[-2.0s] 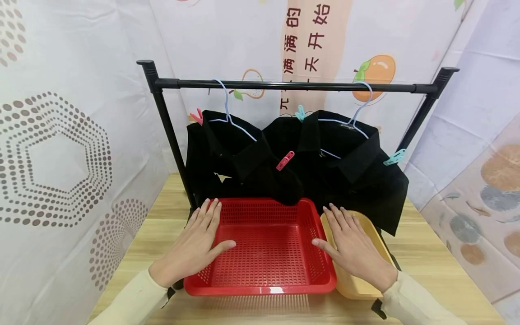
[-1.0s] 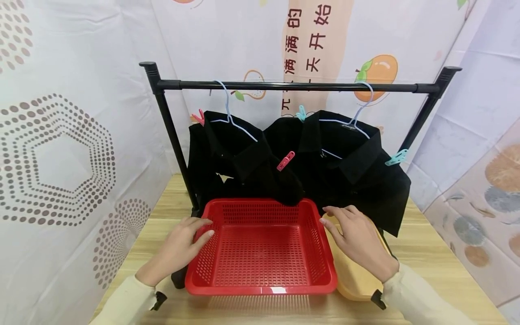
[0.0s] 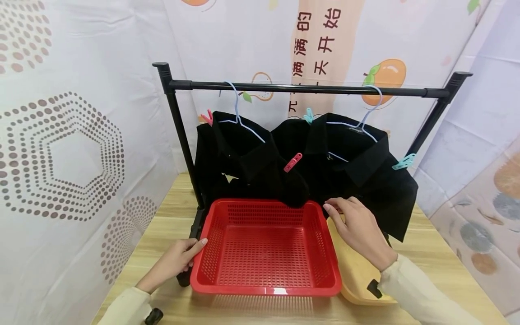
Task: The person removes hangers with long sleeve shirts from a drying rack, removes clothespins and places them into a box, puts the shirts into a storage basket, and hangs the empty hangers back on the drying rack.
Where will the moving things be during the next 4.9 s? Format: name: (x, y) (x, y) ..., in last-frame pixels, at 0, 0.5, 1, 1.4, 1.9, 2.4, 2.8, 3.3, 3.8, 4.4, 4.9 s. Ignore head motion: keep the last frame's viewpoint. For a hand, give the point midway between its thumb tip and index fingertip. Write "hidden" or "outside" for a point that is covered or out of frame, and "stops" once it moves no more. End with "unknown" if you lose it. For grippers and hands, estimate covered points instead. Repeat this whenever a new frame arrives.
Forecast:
black collared shirt: (249, 169) (249, 169) (249, 169) (249, 169) (249, 169) (249, 168) (249, 166) (257, 156) (269, 168) (279, 179) (280, 183)
light blue hanger: (238, 123) (238, 123) (238, 123) (238, 123) (238, 123) (238, 122) (240, 119) (256, 101) (270, 118) (283, 135) (285, 143)
pink clothespin: (292, 162) (292, 162) (292, 162) (292, 162) (292, 162) (294, 161) (301, 152) (321, 142) (342, 159) (359, 168) (362, 176)
pink clothespin: (208, 118) (208, 118) (208, 118) (208, 118) (208, 118) (209, 117) (207, 120) (217, 99) (223, 117) (230, 137) (228, 148)
right hand: (325, 209) (312, 192) (300, 187) (300, 184) (297, 181) (296, 178) (302, 167) (319, 158) (340, 172) (359, 182) (363, 191)

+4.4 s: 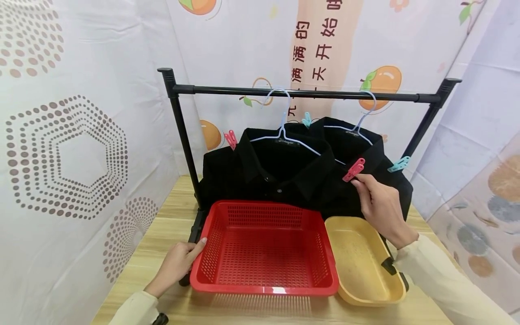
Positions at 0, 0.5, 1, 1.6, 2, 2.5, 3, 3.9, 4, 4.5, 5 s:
black collared shirt: (278, 180) (279, 184) (274, 186) (273, 204) (268, 217) (262, 228) (261, 232) (261, 235) stops
light blue hanger: (282, 137) (284, 145) (278, 145) (277, 168) (272, 182) (265, 197) (265, 208) (264, 211) (264, 211) (263, 213) (260, 215)
pink clothespin: (354, 170) (358, 178) (359, 180) (356, 199) (345, 209) (332, 219) (327, 227) (326, 230) (325, 230) (325, 229) (321, 232)
pink clothespin: (231, 139) (229, 150) (216, 152) (215, 175) (212, 189) (213, 206) (216, 217) (218, 222) (218, 221) (209, 229) (209, 229)
left hand: (200, 253) (199, 253) (197, 253) (195, 253) (195, 254) (197, 250) (188, 257) (197, 226) (203, 231) (208, 239) (204, 240)
right hand: (354, 183) (358, 192) (360, 197) (356, 216) (347, 226) (335, 235) (330, 242) (328, 245) (327, 244) (328, 245) (323, 241)

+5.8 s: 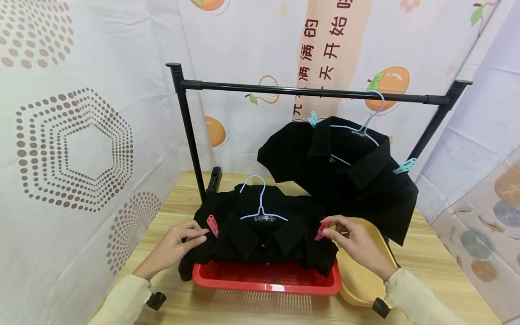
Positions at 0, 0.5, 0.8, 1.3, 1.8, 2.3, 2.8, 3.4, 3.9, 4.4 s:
pink clothespin: (322, 230) (324, 231) (326, 231) (333, 225) (338, 222) (345, 222) (356, 227) (365, 234) (369, 239) (365, 245)
right hand: (324, 231) (326, 230) (329, 228) (339, 220) (342, 217) (348, 219) (359, 225) (367, 231) (367, 239) (362, 251)

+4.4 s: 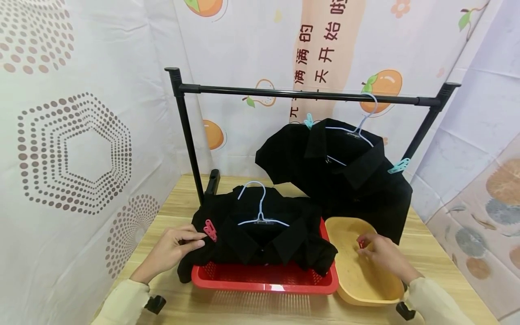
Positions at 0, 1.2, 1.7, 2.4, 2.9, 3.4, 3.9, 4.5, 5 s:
pink clothespin: (362, 244) (359, 257) stops
right hand: (359, 251) (353, 250) (349, 237) (343, 230) (334, 228) (324, 229) (311, 232) (286, 234) (261, 236)

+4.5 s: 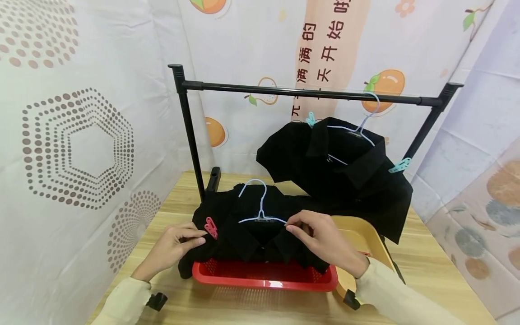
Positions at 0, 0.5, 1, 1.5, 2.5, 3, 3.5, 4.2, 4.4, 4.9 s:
right hand: (287, 232) (262, 233) (241, 230) (221, 230) (201, 243) (198, 240) (199, 239) stops

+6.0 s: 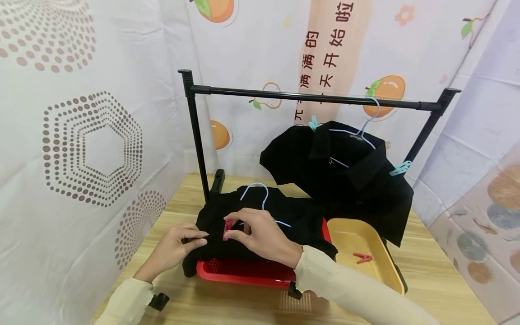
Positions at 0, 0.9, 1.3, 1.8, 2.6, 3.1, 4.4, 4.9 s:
pink clothespin: (227, 229) (241, 229) (251, 227) (263, 227) (281, 224) (290, 223) (319, 224) (336, 226)
right hand: (220, 231) (237, 230) (247, 228) (260, 227) (279, 225) (292, 222) (323, 223) (337, 226)

